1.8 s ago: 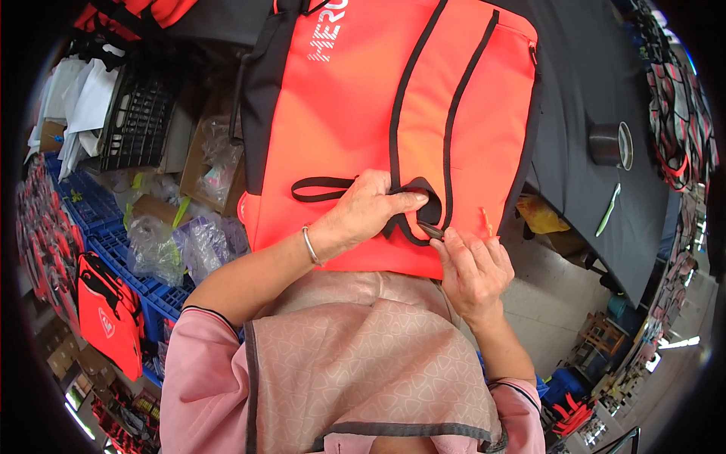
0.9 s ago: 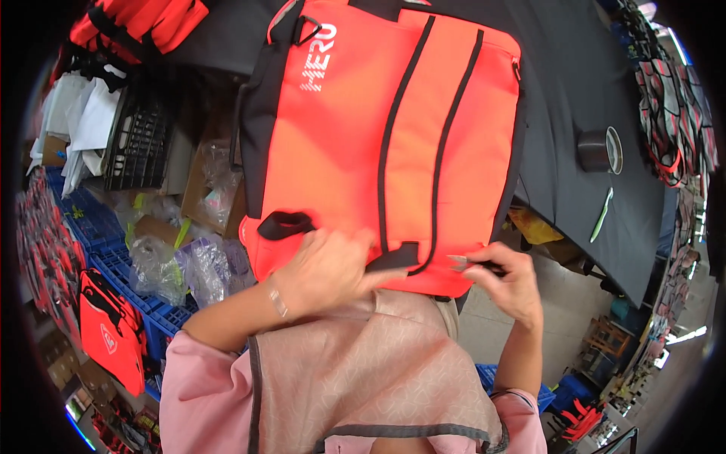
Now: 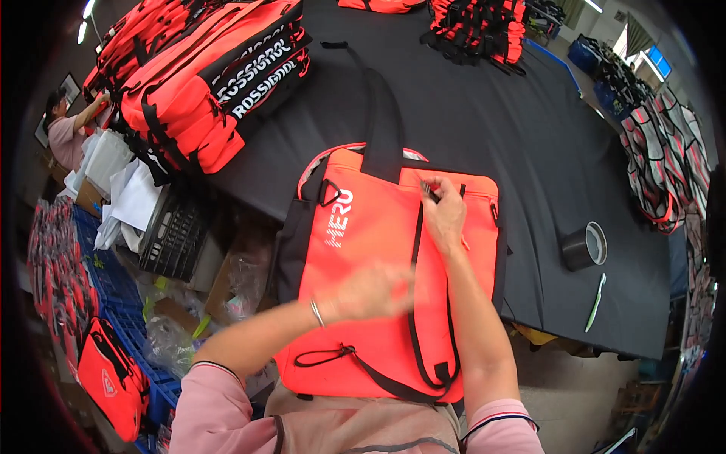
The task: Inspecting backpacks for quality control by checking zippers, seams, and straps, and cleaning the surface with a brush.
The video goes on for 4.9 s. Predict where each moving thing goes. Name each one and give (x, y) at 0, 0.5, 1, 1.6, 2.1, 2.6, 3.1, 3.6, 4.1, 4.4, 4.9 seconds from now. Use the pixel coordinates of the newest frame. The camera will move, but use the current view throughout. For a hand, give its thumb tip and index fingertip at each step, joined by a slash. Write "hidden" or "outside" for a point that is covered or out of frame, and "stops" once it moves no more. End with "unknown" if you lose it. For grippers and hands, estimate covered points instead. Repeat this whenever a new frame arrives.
neon orange HERO backpack: (391, 267) (390, 267) (387, 272) (384, 271) (388, 279) (376, 295) (392, 263) (391, 272) (391, 271) (387, 275) (379, 292)
black thread snips with orange cord: (432, 193) (434, 200) (397, 135) (416, 139) (417, 160) (474, 228) (405, 263) (422, 315) (430, 316) (464, 311) (437, 354)
left hand: (415, 302)/(414, 290) (367, 221)/(361, 214) (364, 222)/(351, 227) (356, 220)/(359, 197) (361, 67)/(368, 88) (433, 266)/(436, 250) (397, 322)/(402, 297) (399, 320)/(404, 308) (399, 324)/(403, 310) (380, 354)/(391, 339) (344, 384)/(342, 372)
right hand: (424, 191)/(429, 183) (425, 197)/(430, 189) (396, 137)/(407, 139) (402, 145)/(406, 149) (401, 169)/(402, 166) (448, 225)/(450, 223) (395, 269)/(385, 277) (418, 322)/(427, 314) (418, 322)/(422, 316) (445, 309)/(447, 302) (416, 355)/(418, 349)

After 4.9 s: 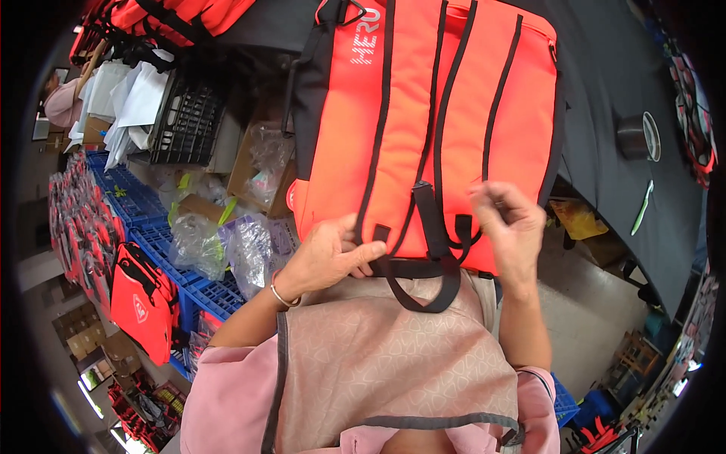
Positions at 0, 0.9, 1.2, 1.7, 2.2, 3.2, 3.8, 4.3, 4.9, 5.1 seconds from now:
neon orange HERO backpack: (422, 125) (431, 112) stops
black thread snips with orange cord: (495, 202) (469, 231) (464, 225) (485, 210) (466, 222) (491, 209) (468, 221) (466, 222) (464, 220) (460, 213)
left hand: (378, 239)/(376, 227) (428, 239)/(435, 219) (430, 236)/(436, 220) (434, 233)/(442, 217) (434, 234)/(438, 215) (434, 232)/(440, 221) (435, 233)/(439, 217) (434, 231)/(439, 217) (435, 229)/(439, 216) (437, 226)/(441, 217)
right hand: (469, 199)/(472, 193) (462, 240)/(482, 219) (461, 236)/(477, 213) (471, 214)/(478, 201) (460, 235)/(479, 218) (476, 213)/(473, 204) (461, 232)/(479, 217) (462, 233)/(480, 214) (461, 231)/(478, 213) (462, 227)/(474, 211)

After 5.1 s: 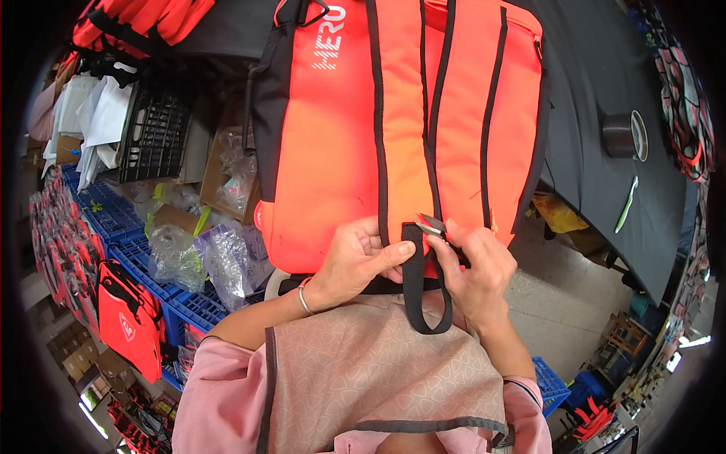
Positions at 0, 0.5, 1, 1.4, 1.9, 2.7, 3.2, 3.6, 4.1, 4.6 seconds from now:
black thread snips with orange cord: (434, 227) (472, 224) (436, 231) (437, 232) (477, 231) (408, 130) (382, 135) (445, 158) (414, 251) (430, 243)
left hand: (411, 244)/(415, 231) (405, 239)/(414, 229) (408, 241)/(413, 232) (407, 241)/(412, 232) (402, 232)/(411, 227) (385, 213)/(401, 228) (410, 212)/(395, 206) (391, 175)/(383, 225) (389, 177)/(372, 233) (398, 182)/(380, 231)
right hand: (437, 242)/(450, 226) (462, 225)/(468, 213) (434, 241)/(450, 226) (433, 239)/(451, 227) (449, 250)/(469, 219) (405, 132)/(412, 124) (387, 136)/(392, 127) (421, 164)/(434, 143) (411, 252)/(418, 233) (427, 257)/(443, 239)

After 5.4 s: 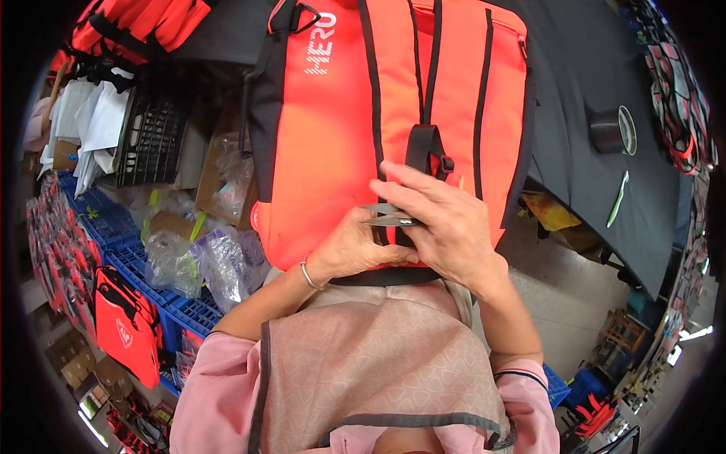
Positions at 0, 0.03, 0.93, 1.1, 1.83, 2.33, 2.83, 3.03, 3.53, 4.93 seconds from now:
black thread snips with orange cord: (391, 218) (389, 215) (452, 257) (433, 257) (413, 244) (455, 246) (442, 243) (434, 233) (480, 239) (512, 247)
left hand: (414, 256)/(416, 234) (413, 256)/(416, 231) (423, 243)/(427, 229) (416, 245)/(425, 230) (416, 243)/(421, 233) (421, 238)/(423, 222) (416, 243)/(418, 228) (419, 241)/(419, 227) (418, 243)/(413, 232) (419, 255)/(419, 234)
right hand: (415, 217)/(398, 187) (406, 218)/(383, 189) (437, 253)/(441, 232) (434, 252)/(439, 236) (430, 241)/(437, 234) (442, 237)/(452, 227) (436, 238)/(444, 234) (438, 241)/(444, 228) (457, 235)/(468, 227) (484, 244)/(490, 252)

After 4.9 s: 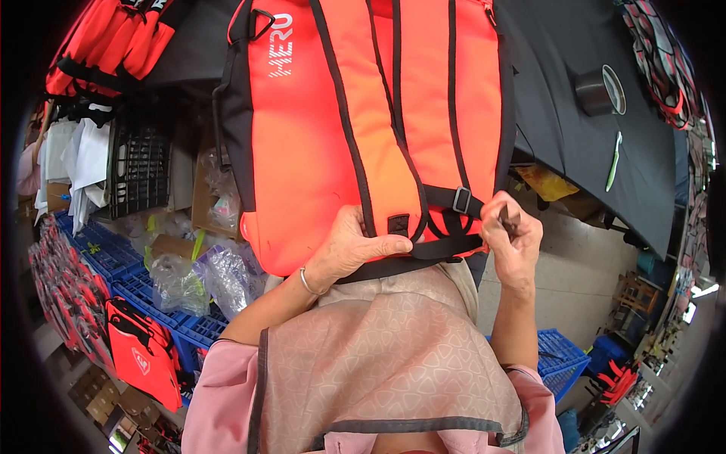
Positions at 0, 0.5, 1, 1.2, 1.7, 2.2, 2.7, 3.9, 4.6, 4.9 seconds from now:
neon orange HERO backpack: (369, 120) (367, 105) (353, 100) (356, 103) (358, 105) (364, 121) (365, 127) (367, 122) (368, 109) (384, 100)
black thread snips with orange cord: (506, 222) (466, 238) (429, 94) (345, 104) (385, 94) (273, 78) (297, 46) (307, 61) (316, 48) (330, 29)
left hand: (411, 243)/(409, 221) (379, 223)/(392, 225) (252, 116)/(247, 102) (236, 76)/(212, 64) (277, 115)/(247, 94) (291, 133)/(257, 101) (308, 213)/(284, 190) (252, 131)/(268, 133) (246, 99)/(242, 97) (258, 82)/(272, 82)
right hand: (476, 222)/(484, 231) (450, 247)/(445, 236) (418, 97)/(407, 83) (350, 122)/(344, 83) (367, 95)/(368, 81) (267, 85)/(301, 89) (287, 64)/(303, 73) (283, 73)/(301, 78) (291, 55)/(301, 65) (306, 34)/(307, 51)

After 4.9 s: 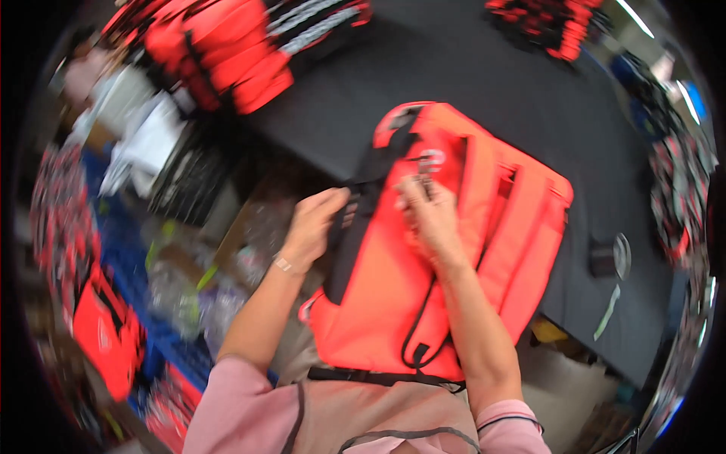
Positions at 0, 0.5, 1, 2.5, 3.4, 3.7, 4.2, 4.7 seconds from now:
neon orange HERO backpack: (437, 244) (443, 245) (437, 240) (437, 240) (437, 240) (437, 240) (437, 240) (406, 232)
black thread snips with orange cord: (425, 182) (567, 208) (561, 215) stops
green and white toothbrush: (607, 312) (607, 312) (607, 312) (607, 312) (607, 312) (607, 312) (603, 303) (637, 287)
left hand: (342, 191)/(351, 195) (312, 181)/(311, 187) (442, 402)/(473, 222) (668, 256)/(637, 217) (703, 227)/(673, 214) unknown
right hand: (404, 176)/(398, 190) (560, 208)/(560, 207) (560, 277)/(558, 269) outside/(567, 442) (566, 441)/(569, 443) (613, 419)/(605, 423) (596, 314)/(603, 309) (631, 309)/(634, 303)

